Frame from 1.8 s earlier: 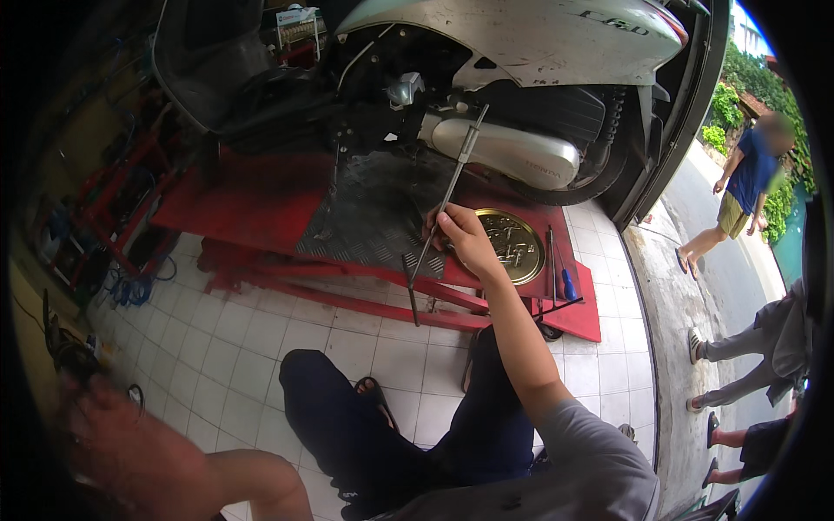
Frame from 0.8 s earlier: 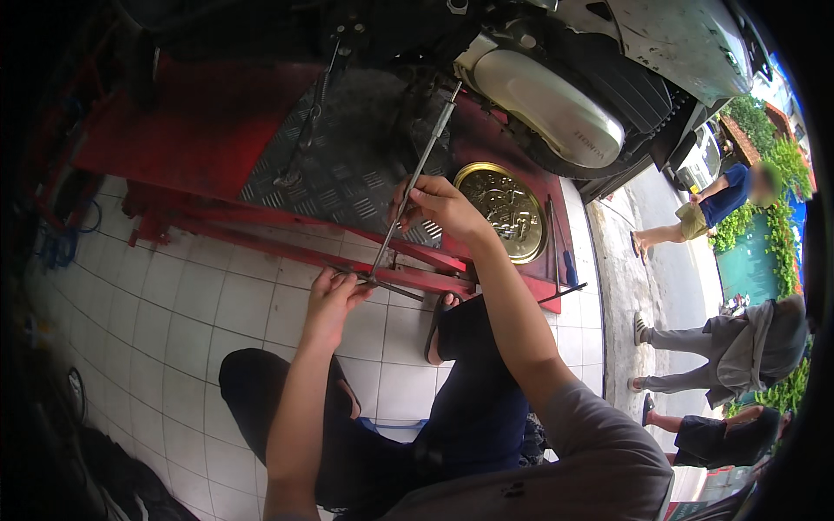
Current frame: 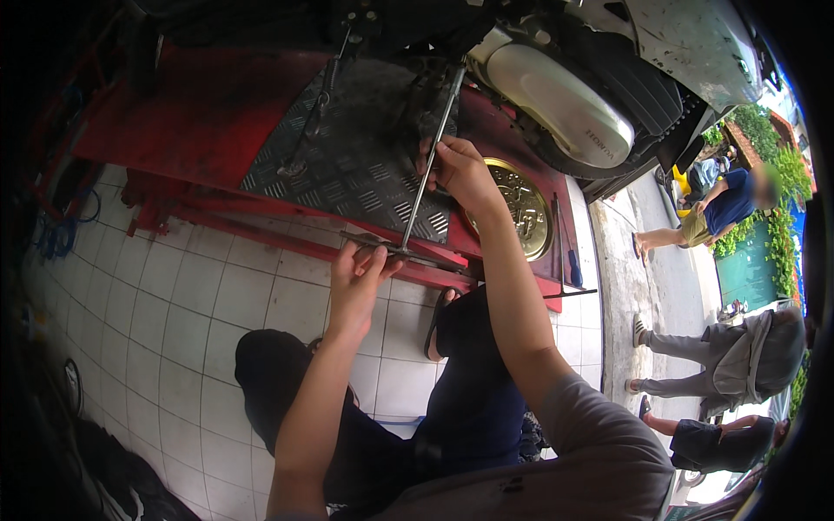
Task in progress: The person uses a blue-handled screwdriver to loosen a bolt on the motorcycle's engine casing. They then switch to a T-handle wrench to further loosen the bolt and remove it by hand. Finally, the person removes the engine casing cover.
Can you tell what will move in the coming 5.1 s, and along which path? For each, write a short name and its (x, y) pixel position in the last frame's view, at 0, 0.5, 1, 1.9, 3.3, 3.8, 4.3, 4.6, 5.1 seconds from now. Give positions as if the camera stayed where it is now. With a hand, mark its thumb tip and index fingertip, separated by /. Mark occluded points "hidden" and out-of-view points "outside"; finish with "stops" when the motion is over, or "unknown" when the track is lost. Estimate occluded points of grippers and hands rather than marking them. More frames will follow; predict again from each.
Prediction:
metal T-handle wrench: (430, 164) (431, 162) (432, 160) (440, 145) (443, 145) (437, 169) (459, 188) (466, 193) (458, 197)
small metal bolt: hidden hidden hidden hidden hidden hidden hidden (454, 64) (521, 79)
left hand: (383, 247)/(381, 247) (383, 246)/(381, 248) (385, 245)/(384, 242) (393, 220)/(386, 204) (465, 250)/(475, 217) (433, 62)/(433, 71) (445, 59)/(445, 59) (445, 61)/(444, 61) (510, 71)/(516, 73)
right hand: (439, 141)/(422, 151) (440, 140)/(423, 148) (443, 134)/(426, 142) (456, 108)/(436, 118) (433, 157)/(421, 167) (420, 222)/(425, 229) (456, 252)/(460, 255) (467, 258)/(468, 260) (462, 258)/(462, 260)

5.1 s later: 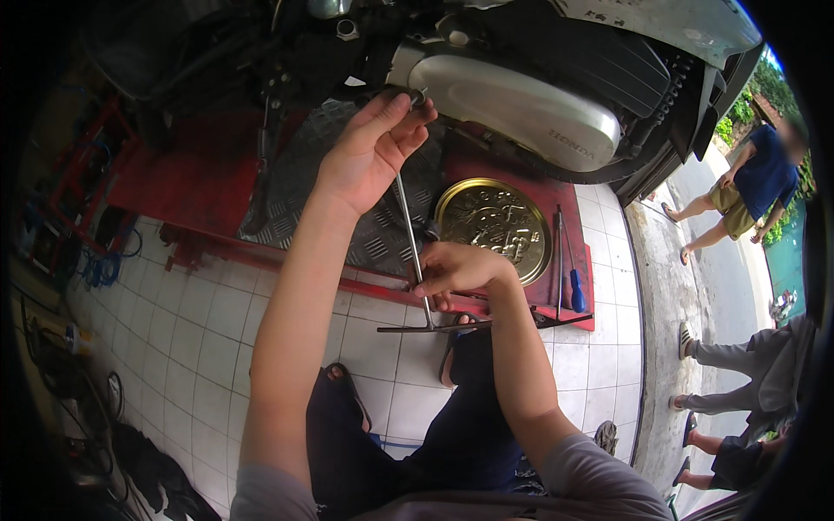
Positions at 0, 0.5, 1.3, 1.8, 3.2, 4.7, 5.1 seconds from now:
metal T-handle wrench: (410, 232) (395, 232) (384, 237) (386, 235) (415, 228) (415, 221) (412, 221)
small metal bolt: (417, 99) (434, 37) hidden hidden hidden hidden hidden
left hand: (398, 96)/(412, 94) (426, 40)/(431, 37) (443, 22)/(438, 11) (447, 15)/(440, 12) (443, 23)/(430, 22) (452, 19)/(435, 18) (445, 15)/(430, 18)
right hand: (417, 294)/(422, 295) (402, 294)/(410, 296) (393, 296)/(401, 298) (395, 293)/(403, 296) (418, 290)/(419, 291) stops

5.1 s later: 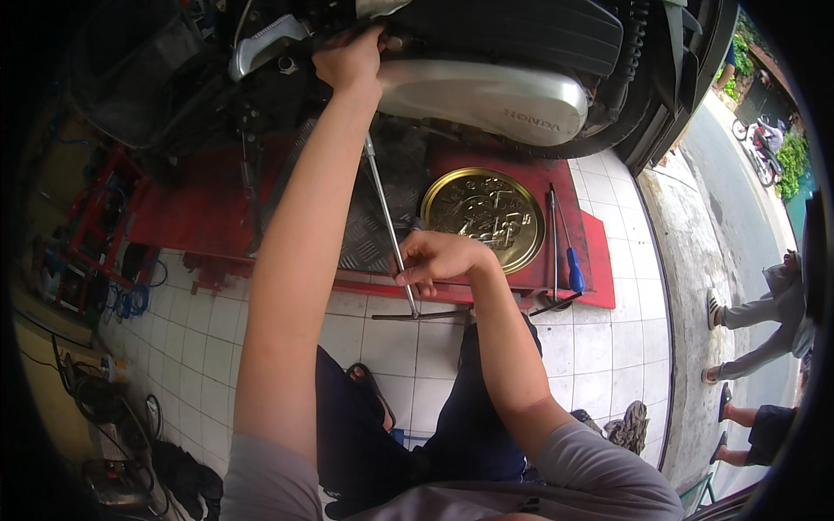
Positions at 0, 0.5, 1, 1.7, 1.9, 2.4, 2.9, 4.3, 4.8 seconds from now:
metal T-handle wrench: (388, 221) (390, 221) (400, 202) (394, 156) (393, 156) (391, 149) (369, 143) (385, 120) (355, 116)
left hand: (380, 24)/(370, 29) (388, 22)/(371, 25) (337, 119)/(345, 119) (372, 273)/(372, 252) (377, 276)/(379, 257) (381, 277)/(382, 259) (347, 246)/(370, 256) (78, 286)/(80, 274) unknown
right hand: (398, 282)/(402, 283) (398, 282)/(403, 283) (412, 266)/(424, 273) (390, 180)/(397, 205) (390, 181)/(394, 202) (391, 168)/(395, 191) (354, 149)/(352, 176) (374, 91)/(361, 111) (360, 76)/(353, 88)

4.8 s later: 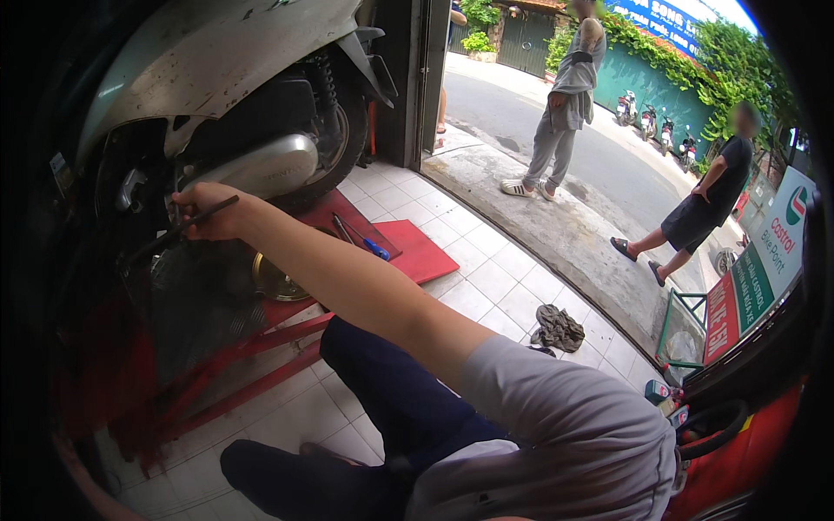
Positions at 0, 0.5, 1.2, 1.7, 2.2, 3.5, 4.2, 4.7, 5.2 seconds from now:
metal T-handle wrench: (177, 219) (165, 221) (170, 204) (163, 203) stops
right hand: (172, 194)/(171, 202) (163, 197)/(163, 205) (171, 198)/(171, 211) (166, 190)/(162, 205) (170, 190)/(165, 205) (161, 193)/(163, 205) (153, 199)/(161, 203) stops

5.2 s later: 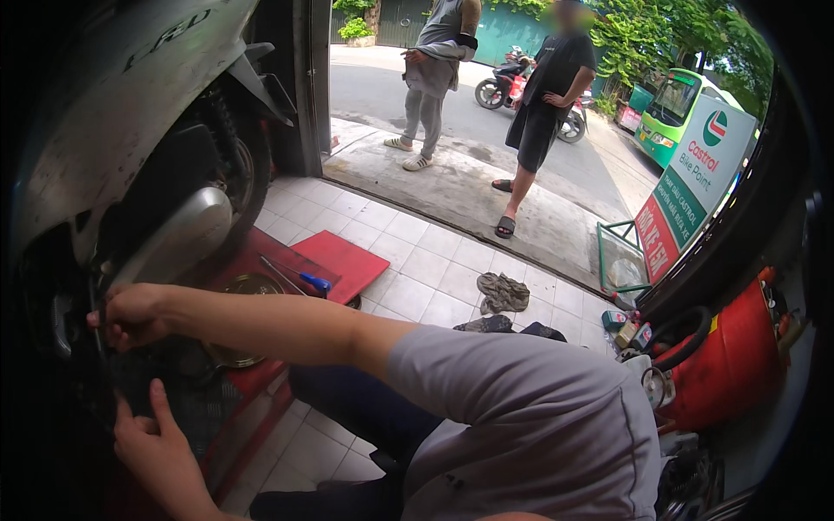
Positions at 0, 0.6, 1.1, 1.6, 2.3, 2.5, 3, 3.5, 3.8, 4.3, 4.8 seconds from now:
metal T-handle wrench: (99, 332) (97, 350) (100, 332) (102, 345) (100, 331) (102, 328) (109, 339) (108, 345) (114, 353) (169, 329) (293, 362)
left hand: (149, 384)/(109, 377) (172, 377)/(125, 362) (159, 380)/(141, 396) (178, 377)/(128, 356) (155, 370)/(114, 355) (135, 372)/(105, 364) (176, 373)/(125, 346) (134, 372)/(157, 384) (154, 372)/(138, 358) (162, 363)/(159, 350) (92, 259)/(86, 260)
right hand: (90, 322)/(100, 321) (90, 318)/(97, 330) (95, 301)/(97, 319) (96, 311)/(99, 324) (93, 318)/(104, 320) (92, 318)/(101, 320) (100, 300)/(103, 317) (101, 301)/(102, 316) (115, 305)/(117, 319) (179, 304)/(186, 319) (301, 356)/(308, 368)

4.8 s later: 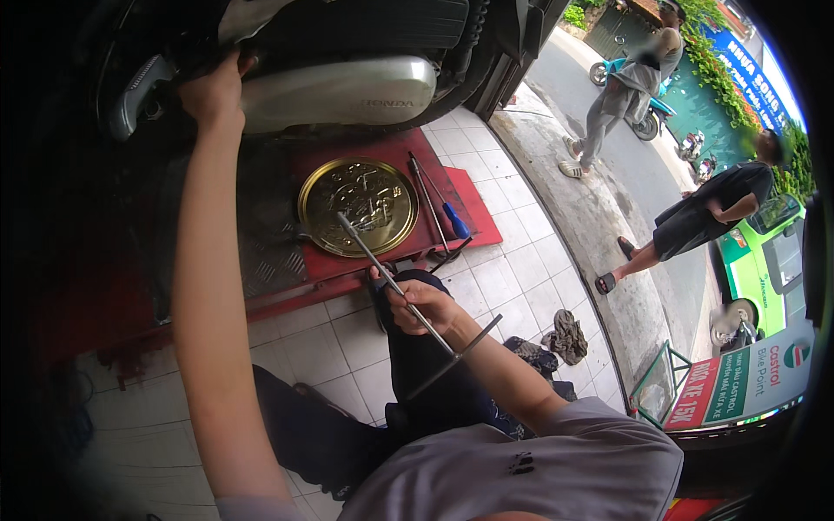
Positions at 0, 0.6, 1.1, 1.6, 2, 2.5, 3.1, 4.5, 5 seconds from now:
metal T-handle wrench: (396, 288) (397, 293) (350, 234) (332, 220) (339, 216) (333, 219) (327, 208) stops
left hand: (238, 45)/(229, 43) (232, 45)/(225, 51) (230, 48)/(222, 50) (238, 51)/(229, 50) (248, 50)/(243, 51) (242, 51)/(242, 54) (237, 53)/(232, 49) (245, 49)/(243, 60) (242, 51)/(231, 58)
right hand: (412, 290)/(406, 304) (411, 295)/(406, 311) (349, 240)/(357, 243) (337, 224)/(339, 232) (338, 215)/(346, 220) (331, 223)/(340, 218) (341, 179)/(346, 178) (408, 65)/(364, 47) (425, 59)/(358, 49)

